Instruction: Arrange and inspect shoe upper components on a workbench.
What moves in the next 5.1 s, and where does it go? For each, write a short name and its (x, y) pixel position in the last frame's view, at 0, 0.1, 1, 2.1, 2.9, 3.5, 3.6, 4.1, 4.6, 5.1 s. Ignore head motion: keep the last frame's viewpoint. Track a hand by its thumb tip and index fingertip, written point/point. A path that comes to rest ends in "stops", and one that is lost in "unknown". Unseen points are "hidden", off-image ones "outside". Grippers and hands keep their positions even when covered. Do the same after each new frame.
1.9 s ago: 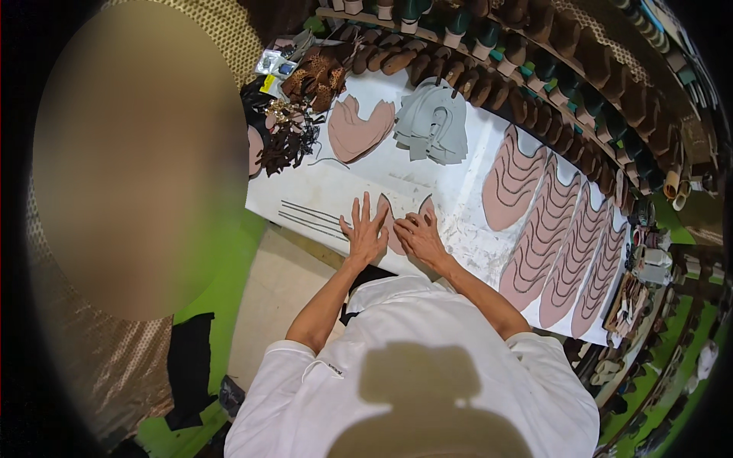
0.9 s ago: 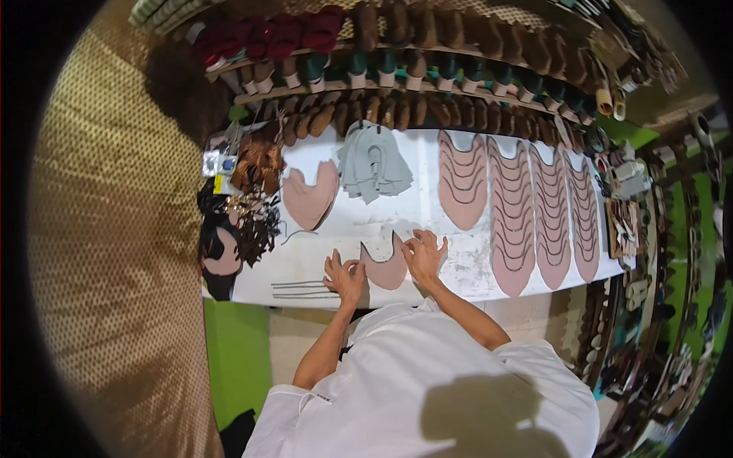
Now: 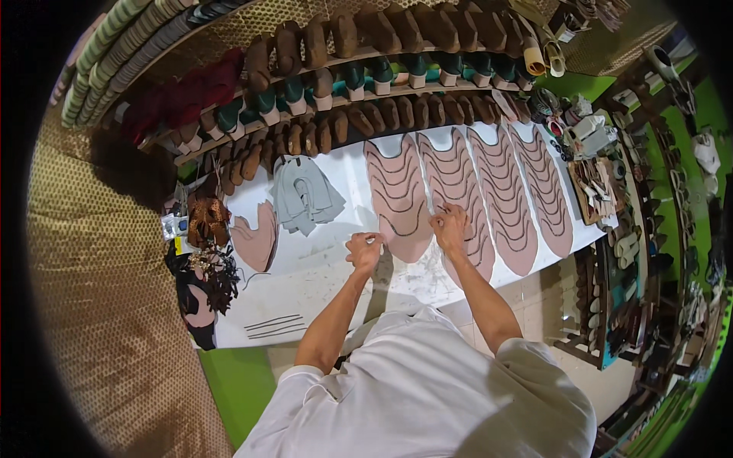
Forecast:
pink U-shaped shoe upper: (255, 246) (255, 246) (255, 246) (255, 246) (262, 243) (230, 163) (252, 180) (336, 288) (338, 290) (348, 290)
left hand: (383, 237)/(377, 238) (383, 233)/(376, 235) (378, 231)/(372, 230) (311, 270)/(305, 263) (278, 275)/(275, 264) (278, 275)/(276, 266) (275, 276)/(271, 266) (288, 311)/(284, 301) (292, 320)/(288, 310) (291, 314)/(287, 302)
right hand: (432, 221)/(434, 220) (430, 217)/(432, 215) (427, 213)/(430, 207) (339, 247)/(341, 241) (271, 237)/(271, 237) (242, 172)/(239, 171) (259, 196)/(254, 194) (345, 305)/(347, 304) (320, 312)/(321, 308) (301, 304)/(304, 301)

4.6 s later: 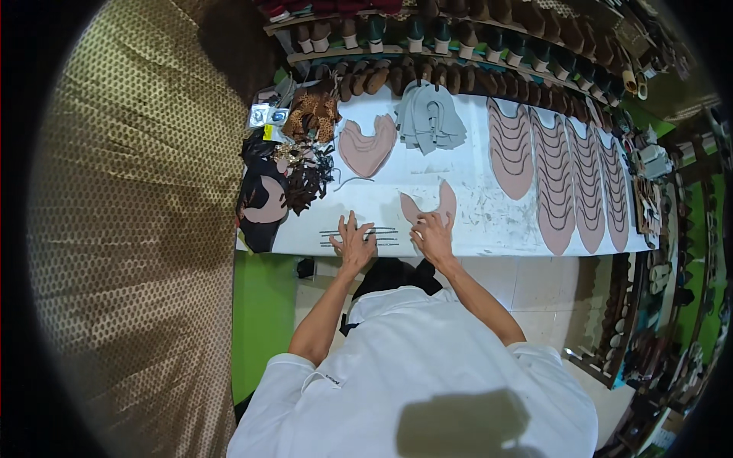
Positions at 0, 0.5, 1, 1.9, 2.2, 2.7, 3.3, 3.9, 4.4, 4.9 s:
thin black trim strip: (366, 229) (368, 227) (403, 217) (433, 218) (434, 219) (433, 213) stops
left hand: (372, 240)/(371, 228) (372, 233)/(371, 221) (391, 224)/(394, 222) (395, 217)/(402, 206) (400, 215)/(401, 205) (402, 216)/(402, 206) (402, 215)/(401, 207) (400, 215)/(404, 201) stops
right hand: (412, 234)/(414, 230) (386, 226)/(389, 224) (422, 223)/(427, 222) (451, 229)/(455, 225) (410, 218)/(414, 216) (414, 203)/(416, 204) (412, 200)/(413, 200) (418, 205)/(420, 204) (423, 208)/(425, 209) (420, 211)/(423, 213)

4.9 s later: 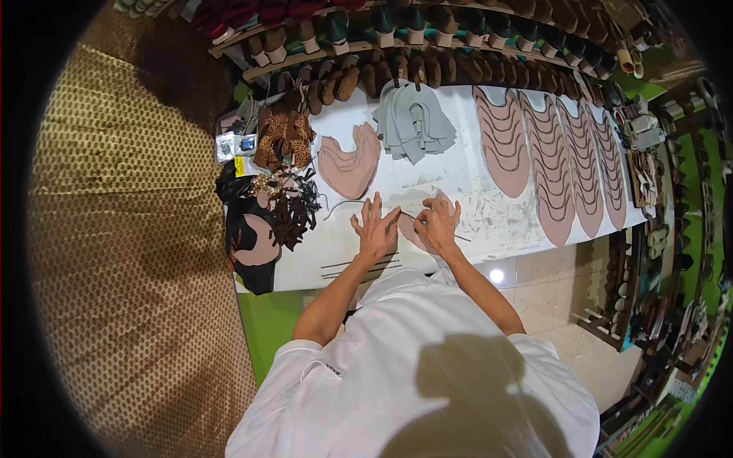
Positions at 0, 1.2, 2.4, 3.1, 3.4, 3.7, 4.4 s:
left hand: (395, 227)/(399, 211) (400, 229)/(408, 217) (403, 230)/(407, 215) (406, 235)/(412, 221) stops
right hand: (418, 223)/(421, 223) (417, 225)/(419, 225) (416, 225)/(418, 225) (417, 224)/(419, 224) (427, 232)/(429, 223) (430, 231)/(430, 224) (430, 236)/(433, 233)

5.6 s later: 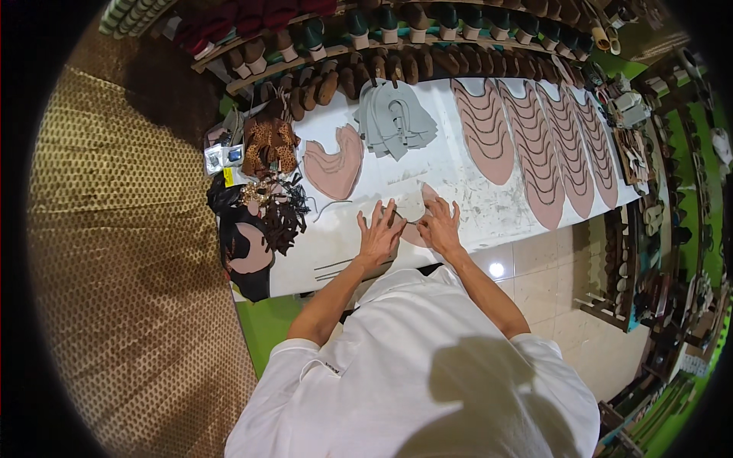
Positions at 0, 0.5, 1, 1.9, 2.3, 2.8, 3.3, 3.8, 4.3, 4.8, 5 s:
right hand: (421, 228)/(422, 227) (422, 224)/(423, 224) (419, 225)/(421, 223) (420, 226)/(422, 224) (420, 224)/(421, 224) (420, 223)/(421, 221) (429, 236)/(433, 229) (435, 216)/(434, 212) stops

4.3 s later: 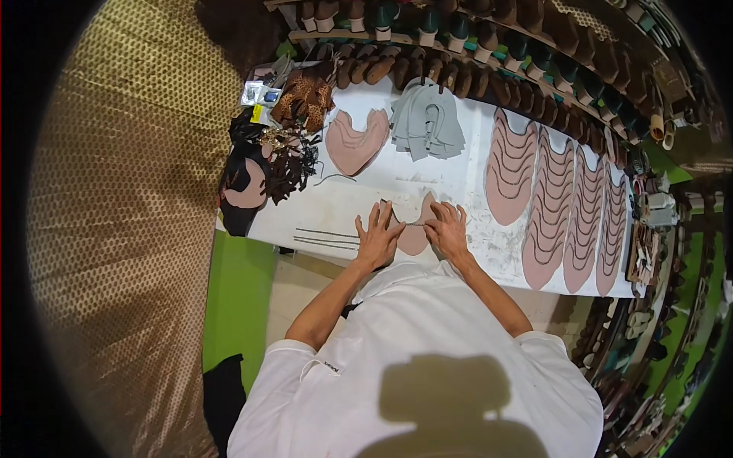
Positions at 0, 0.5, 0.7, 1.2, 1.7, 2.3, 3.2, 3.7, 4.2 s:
left hand: (394, 238)/(405, 224) (394, 240)/(404, 225) (395, 239)/(406, 222) (396, 243)/(410, 224) (403, 236)/(414, 224) (408, 235)/(418, 223) stops
right hand: (426, 228)/(427, 223) (427, 225)/(430, 224) (427, 225)/(430, 224) (426, 223)/(430, 223) (428, 221)/(429, 220) (426, 220)/(429, 217) (427, 218)/(428, 216) stops

